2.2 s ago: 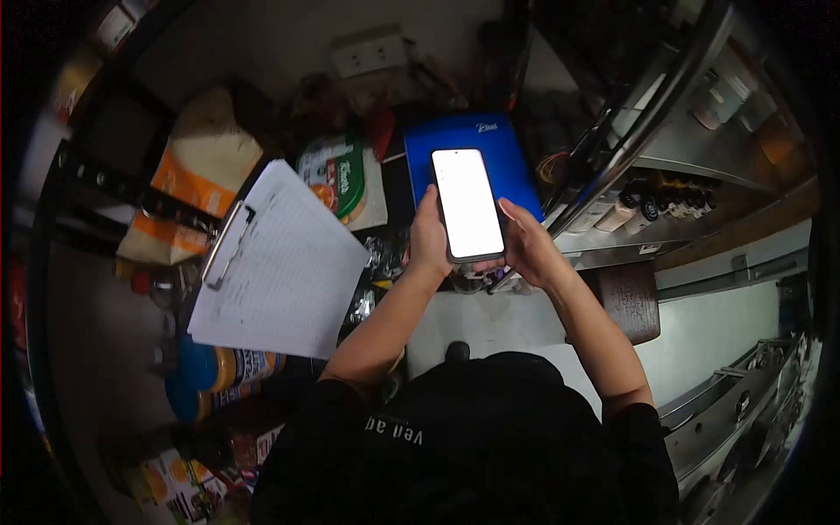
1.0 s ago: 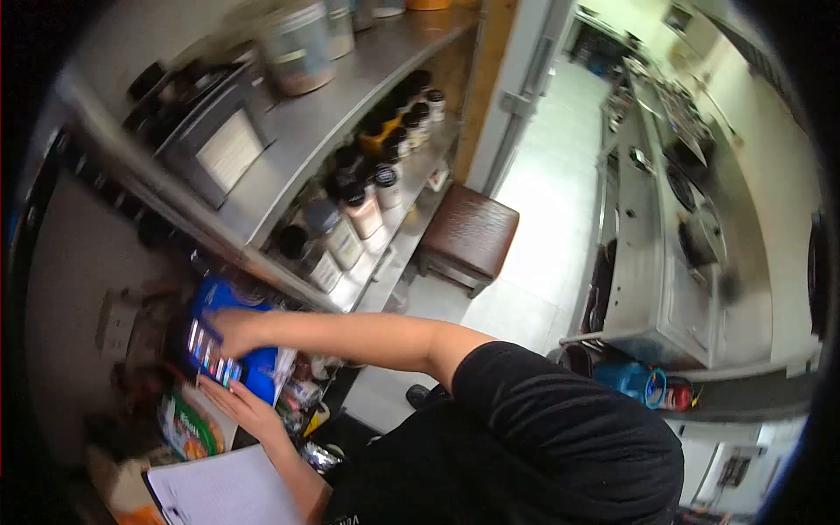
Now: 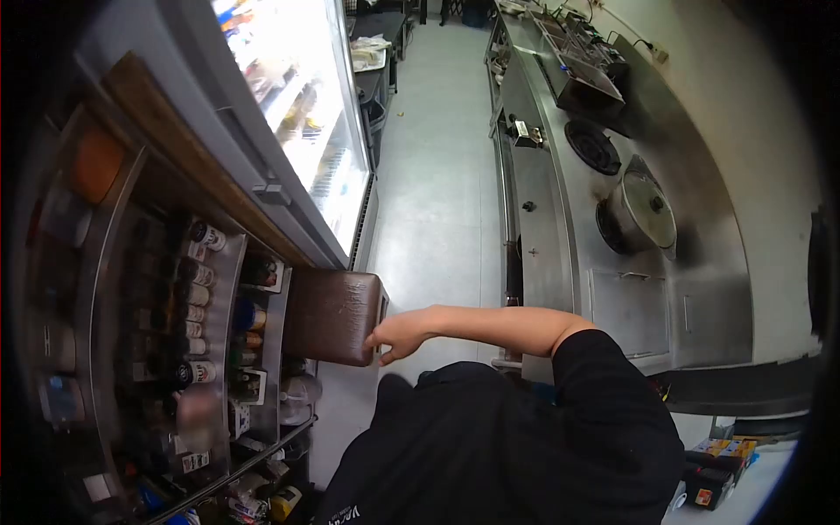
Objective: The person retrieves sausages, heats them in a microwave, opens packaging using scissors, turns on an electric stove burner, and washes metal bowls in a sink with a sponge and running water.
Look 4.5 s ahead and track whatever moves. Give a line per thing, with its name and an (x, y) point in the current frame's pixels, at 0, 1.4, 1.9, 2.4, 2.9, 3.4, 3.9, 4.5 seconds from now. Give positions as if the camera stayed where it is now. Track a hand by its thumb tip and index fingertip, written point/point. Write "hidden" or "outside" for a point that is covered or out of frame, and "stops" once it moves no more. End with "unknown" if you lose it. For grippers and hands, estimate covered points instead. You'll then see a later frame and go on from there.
large clear plastic bag of fish: hidden (376, 22) (369, 34) (365, 20) (367, 24) (378, 18) (381, 17) outside
small round plastic food packet: hidden (360, 49) (360, 51) (351, 37) (359, 32) hidden hidden (363, 11)
small oblong plastic food packet: hidden hidden hidden hidden (356, 33) (352, 42) (354, 37) (354, 11)
left hand: (249, 440)/(228, 439) (370, 61)/(360, 63) (361, 62)/(355, 58) (350, 43)/(343, 49) (359, 37)/(356, 44) (358, 43)/(350, 51) (366, 38)/(357, 45) (351, 14)/(351, 18)
right hand: (384, 366)/(369, 353) (411, 37)/(406, 37) (374, 37)/(372, 33) (376, 30)/(372, 32) (368, 25)/(366, 28) (380, 18)/(378, 22) (385, 17)/(382, 21) outside

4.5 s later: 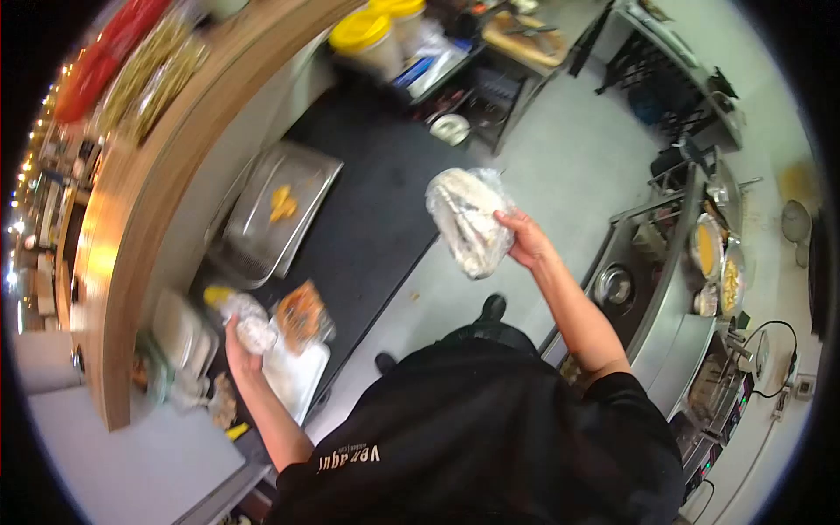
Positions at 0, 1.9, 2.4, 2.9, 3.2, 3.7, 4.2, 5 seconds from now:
large clear plastic bag of fish: (469, 219) hidden (581, 2) outside (556, 9) (565, 2) outside outside

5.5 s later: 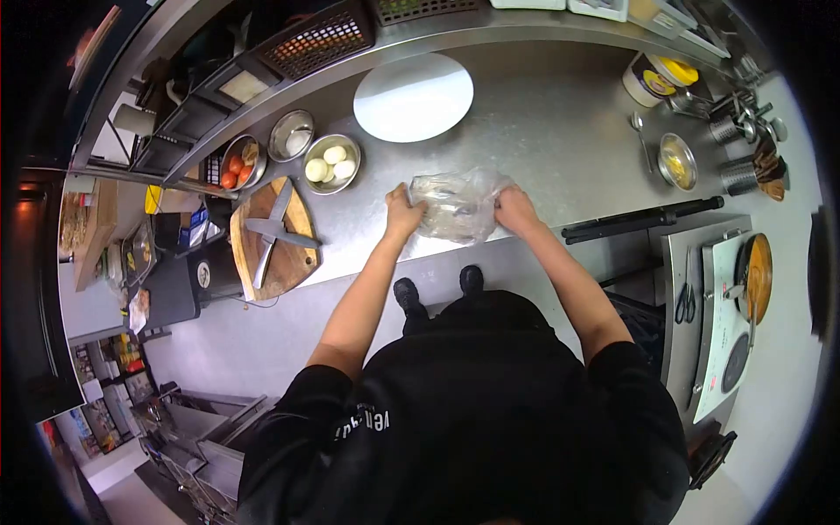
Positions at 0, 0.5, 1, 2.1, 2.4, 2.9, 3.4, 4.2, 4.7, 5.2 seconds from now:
large clear plastic bag of fish: (457, 206) (458, 208) (453, 208) (420, 206) (430, 194) (418, 191) stops
plastic-wrapped fish portion: hidden hidden hidden (442, 216) (481, 201) (248, 57) hidden hidden hidden hidden
left hand: (420, 203)/(400, 185) (423, 193)/(417, 190) (410, 187)/(403, 186) (376, 202)/(364, 191) (366, 204)/(356, 193) (296, 231)/(289, 218) (73, 410)/(63, 392) unknown
right hand: (495, 210)/(493, 201) (491, 216)/(491, 199) (491, 222)/(489, 212) (478, 225)/(482, 217) (513, 199)/(516, 191) outside unknown

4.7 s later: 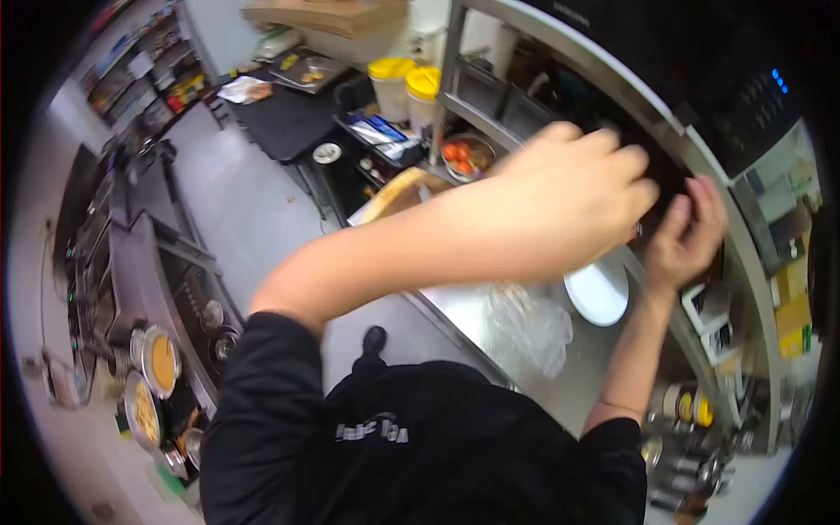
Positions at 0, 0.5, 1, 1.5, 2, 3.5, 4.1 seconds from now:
empty steel bowl: (203, 454) (203, 454) (203, 454) (203, 454) (203, 454) (203, 454) (227, 458)
left hand: (624, 227)/(641, 177) (143, 190)/(147, 173) (233, 189)/(234, 165) (298, 219)/(311, 185) (536, 345)/(552, 330) (228, 424)/(211, 429) (235, 479)/(233, 478)
right hand: (674, 192)/(683, 175) (391, 218)/(396, 209) (276, 131)/(282, 114) (360, 184)/(365, 163) (710, 368)/(713, 366) (552, 264)/(559, 258) (196, 411)/(184, 412)

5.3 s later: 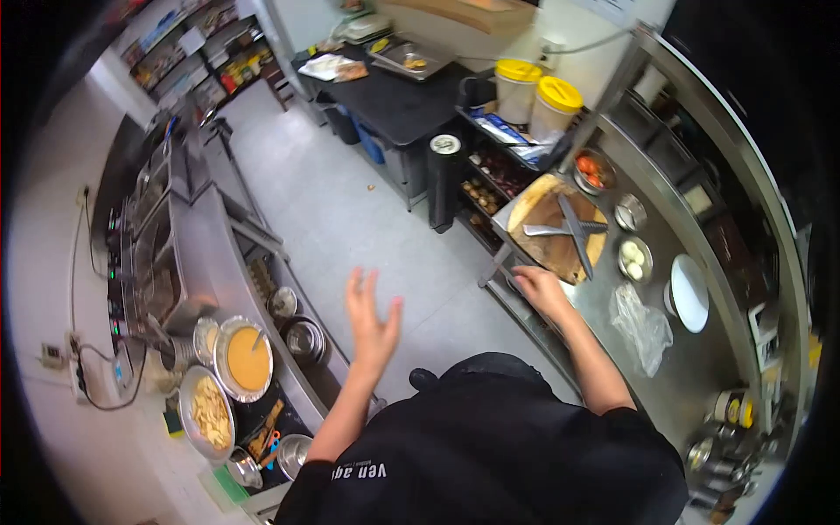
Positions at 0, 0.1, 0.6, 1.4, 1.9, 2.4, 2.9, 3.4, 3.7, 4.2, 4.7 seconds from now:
white-handled scissors: hidden hidden hidden hidden (757, 340) (663, 134) (354, 63) (280, 85) (242, 102) (208, 142) (187, 160)
black fryer control knob: hidden hidden hidden hidden hidden hidden hidden (112, 230) (112, 230) (112, 256) (112, 260)
left hand: (394, 303)/(372, 277) (477, 293)/(469, 263) (652, 322)/(658, 304) (689, 328)/(696, 310) (563, 246)/(562, 223) (336, 114)/(330, 103) (308, 58)/(302, 53) (284, 83)/(279, 78) (204, 134)/(197, 135) (108, 252)/(107, 261) (116, 259)/(111, 261)
right hand: (519, 282)/(516, 273) (576, 291)/(574, 283) (736, 368)/(738, 359) (775, 332)/(779, 325) (749, 343)/(753, 328) (665, 149)/(647, 121) (354, 70)/(358, 71) (347, 97)/(350, 100) (250, 104)/(248, 111) (212, 144)/(215, 152) (192, 162)/(193, 167)

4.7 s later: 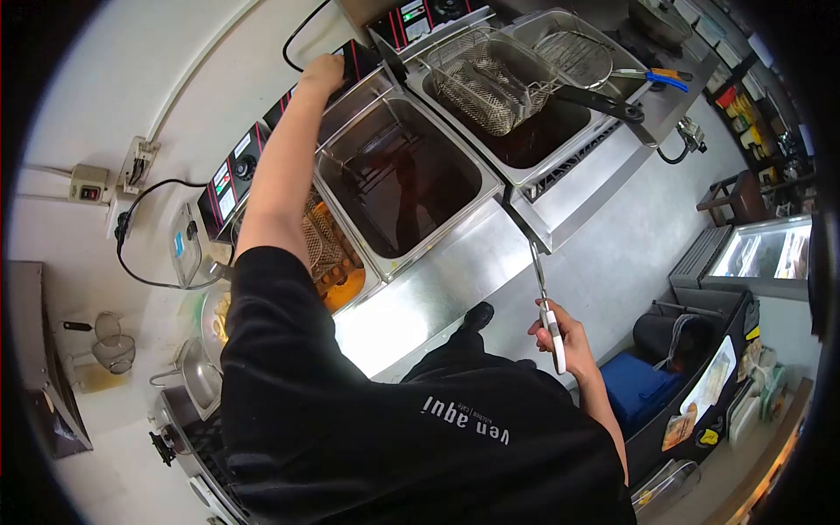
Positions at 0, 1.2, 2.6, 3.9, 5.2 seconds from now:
package of sausages: (679, 429) (679, 429) (668, 442) (662, 430) (654, 442)
white-handled scissors: (546, 308) (654, 449) (625, 469) stops
left hand: (342, 81)/(335, 67) (696, 403)/(698, 401) (668, 431)/(679, 429) (672, 432)/(678, 428) (662, 451)/(667, 441)
right hand: (534, 332)/(538, 303) (663, 442)/(654, 445) (655, 454)/(664, 461) (669, 432)/(674, 435) (661, 451)/(662, 450)

